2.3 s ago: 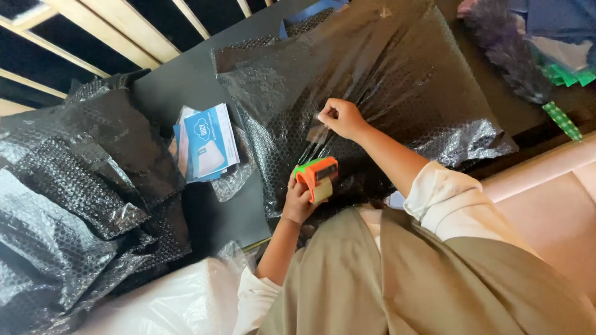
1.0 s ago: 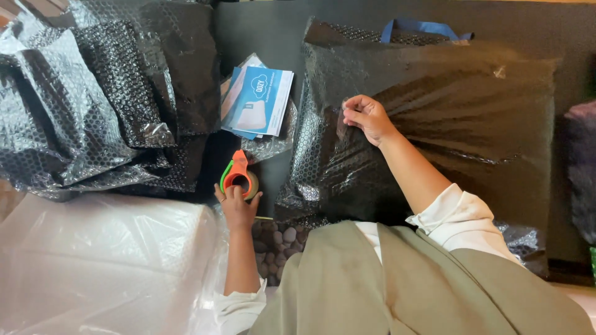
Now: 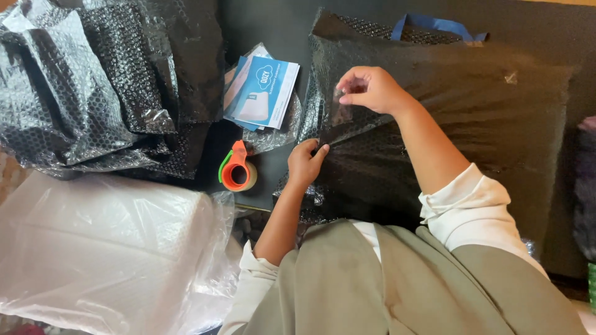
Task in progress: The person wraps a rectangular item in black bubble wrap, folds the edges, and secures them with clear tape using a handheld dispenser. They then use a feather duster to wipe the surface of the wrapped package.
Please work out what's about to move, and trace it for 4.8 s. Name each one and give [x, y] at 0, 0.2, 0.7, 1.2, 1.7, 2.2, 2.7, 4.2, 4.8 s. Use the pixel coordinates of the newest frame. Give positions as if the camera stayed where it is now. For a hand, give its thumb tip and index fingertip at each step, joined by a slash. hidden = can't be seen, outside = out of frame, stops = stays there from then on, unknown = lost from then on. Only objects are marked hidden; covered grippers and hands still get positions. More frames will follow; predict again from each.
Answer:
black bubble-wrapped package: [433, 135] [437, 134] [428, 117] [426, 118] [425, 117] [437, 126] [427, 137] [429, 125] [429, 125]
clear tape strip: [341, 108] [339, 106] [322, 115] [321, 116] [319, 109] [327, 116] [341, 98] stops
left hand: [328, 147]/[319, 155] [328, 147]/[320, 154] [329, 146]/[321, 154] [331, 148]/[323, 126] [334, 151]/[334, 122] [334, 151]/[334, 123] [296, 145]/[293, 133] [285, 181]/[270, 166] [254, 182]/[222, 172]
right hand: [340, 104]/[340, 87] [339, 102]/[330, 92] [333, 110]/[320, 106] [334, 113]/[321, 109] [322, 110]/[306, 98] [339, 122]/[323, 105] [518, 159]/[545, 137] [510, 200]/[535, 184] [305, 203]/[300, 186]

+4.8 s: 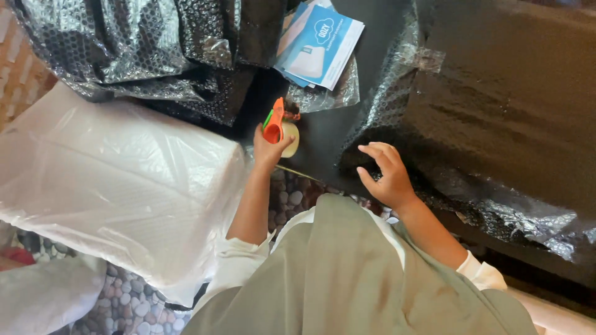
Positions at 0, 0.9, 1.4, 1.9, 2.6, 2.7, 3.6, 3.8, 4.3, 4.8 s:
orange and green tape dispenser: [279, 128] [306, 192] [307, 193] [318, 198] [313, 204] [313, 205] [278, 220] [251, 220] [223, 211] [253, 192]
clear tape strip: hidden hidden hidden [328, 187] [332, 153] [331, 154] [301, 182] [276, 173] stops
left hand: [295, 139]/[260, 123] [318, 203]/[291, 179] [321, 210]/[310, 214] [323, 219]/[312, 224] [313, 231]/[311, 230] [314, 233]/[311, 233] [289, 254]/[282, 245] [259, 251]/[256, 238] [226, 238]/[208, 217] [257, 213]/[258, 208]
right hand: [360, 166]/[361, 147] [316, 164]/[319, 166] [327, 174]/[332, 174] [338, 172]/[341, 171] [334, 133]/[341, 131] [330, 138]/[335, 137] [299, 183]/[307, 182] [280, 169]/[286, 165] [274, 164]/[284, 149] [259, 173]/[254, 158]

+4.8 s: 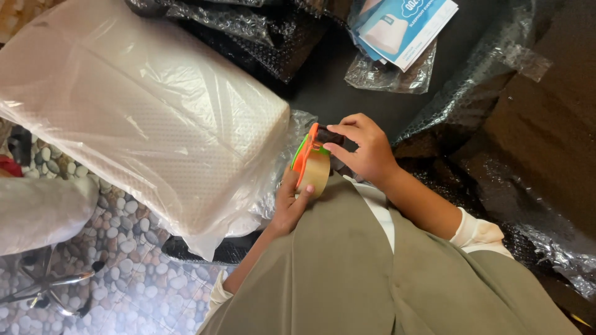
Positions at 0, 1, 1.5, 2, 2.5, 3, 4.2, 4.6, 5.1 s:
orange and green tape dispenser: [313, 162] [348, 168] [357, 190] [346, 210] [337, 210] [285, 194] [332, 164] [341, 166] [381, 186]
clear tape strip: hidden [379, 163] [393, 147] [375, 186] [360, 168] [334, 153] hidden hidden [339, 154]
clear tape strip: hidden hidden hidden hidden hidden hidden hidden [368, 161] [435, 166]
left hand: [313, 185]/[311, 179] [349, 182]/[333, 191] [360, 215]/[343, 212] [355, 238]/[337, 235] [345, 243]/[327, 235] [288, 223]/[258, 198] [340, 190]/[328, 183] [344, 190]/[320, 191] [384, 214]/[358, 211]
right hand: [327, 142]/[328, 125] [384, 156]/[389, 160] [405, 126]/[412, 125] [358, 178]/[364, 180] [356, 164]/[361, 164] [338, 153]/[344, 146] [361, 150]/[364, 151] [378, 159]/[383, 160] [459, 148]/[463, 150]

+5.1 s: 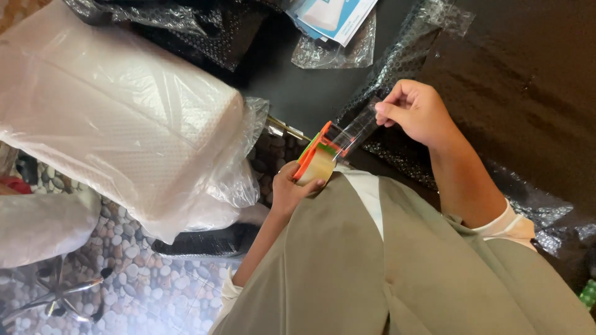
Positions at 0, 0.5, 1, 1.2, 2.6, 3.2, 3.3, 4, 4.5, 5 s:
orange and green tape dispenser: [320, 156] [343, 185] [296, 195] [266, 188] [283, 159] [293, 167] [294, 169] [280, 175] [259, 180] [263, 171]
clear tape strip: [361, 128] [356, 148] [326, 165] [314, 150] hidden hidden hidden hidden [309, 147] [309, 147]
clear tape strip: hidden hidden hidden hidden hidden hidden [309, 165] [320, 147] [319, 170] [330, 158]
left hand: [325, 183]/[302, 182] [343, 215]/[332, 216] [302, 226]/[291, 222] [268, 218]/[259, 216] [284, 181]/[272, 183] [298, 192]/[282, 188] [302, 193]/[285, 190] [269, 192]/[265, 192] [245, 209]/[236, 200] [246, 190]/[247, 190]
right hand: [379, 107]/[385, 108] [354, 137]/[359, 138] [324, 164]/[325, 163] [318, 144]/[322, 142] [306, 144]/[309, 147] [307, 157]/[317, 157] [311, 158]/[320, 158] [326, 131]/[335, 134] [320, 169]/[327, 168] [332, 154]/[340, 148]

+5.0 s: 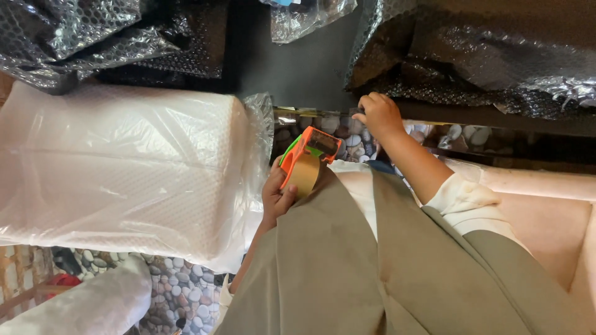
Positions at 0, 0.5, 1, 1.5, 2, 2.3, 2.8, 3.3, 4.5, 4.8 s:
orange and green tape dispenser: [305, 161] [333, 148] [366, 126] [362, 123] [364, 131] [349, 146] [318, 163] [274, 159] [310, 153] [313, 156]
clear tape strip: hidden hidden hidden hidden [423, 93] [384, 101] [362, 141] [376, 125] stops
left hand: [299, 187]/[297, 187] [333, 171]/[331, 169] [375, 151]/[361, 152] [367, 143]/[353, 154] [373, 155]/[348, 159] [349, 167]/[332, 172] [317, 198]/[304, 189] [270, 186]/[268, 191] [318, 173]/[305, 177] [320, 170]/[301, 180]
right hand: [357, 117]/[363, 107] [358, 133]/[361, 116] [406, 107]/[411, 105] [407, 120]/[416, 111] [433, 85]/[445, 80] [388, 83]/[397, 83] [363, 139]/[369, 136] [380, 122]/[385, 117] [337, 137]/[344, 138] [341, 158]/[349, 153]

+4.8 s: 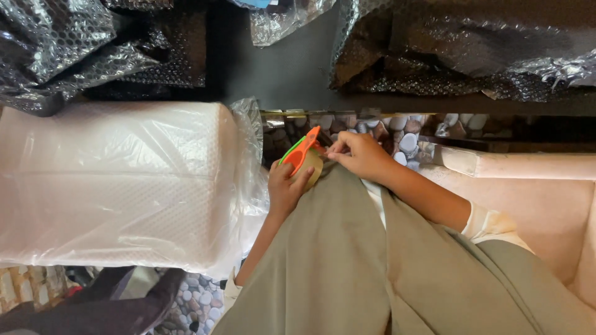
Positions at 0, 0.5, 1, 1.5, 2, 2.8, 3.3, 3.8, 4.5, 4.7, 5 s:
orange and green tape dispenser: [304, 156] [366, 160] [415, 169] [366, 174] [313, 167] [265, 40] [263, 45] stops
black bubble-wrapped package: [466, 42] [466, 42] [466, 42] [466, 42] [466, 42] [466, 42] [478, 5] [465, 6] outside outside outside
clear tape strip: hidden [410, 134] [425, 138] [396, 122] [391, 114] hidden hidden hidden hidden hidden hidden
left hand: [311, 170]/[293, 181] [367, 180]/[344, 185] [412, 191]/[394, 194] [374, 202]/[363, 201] [315, 187]/[309, 181] [284, 64]/[267, 62] [452, 85]/[470, 59] [448, 80]/[445, 39] [426, 82]/[430, 51] [431, 76]/[444, 49] [474, 39]/[483, 31]
right hand: [330, 157]/[338, 151] [426, 123]/[436, 120] [416, 142]/[420, 141] [395, 126]/[400, 117] [391, 116]/[393, 100] [449, 145]/[454, 135] [517, 46]/[512, 36] [485, 98]/[493, 46] [546, 26]/[546, 29] [543, 24]/[543, 27] [534, 26]/[533, 25]

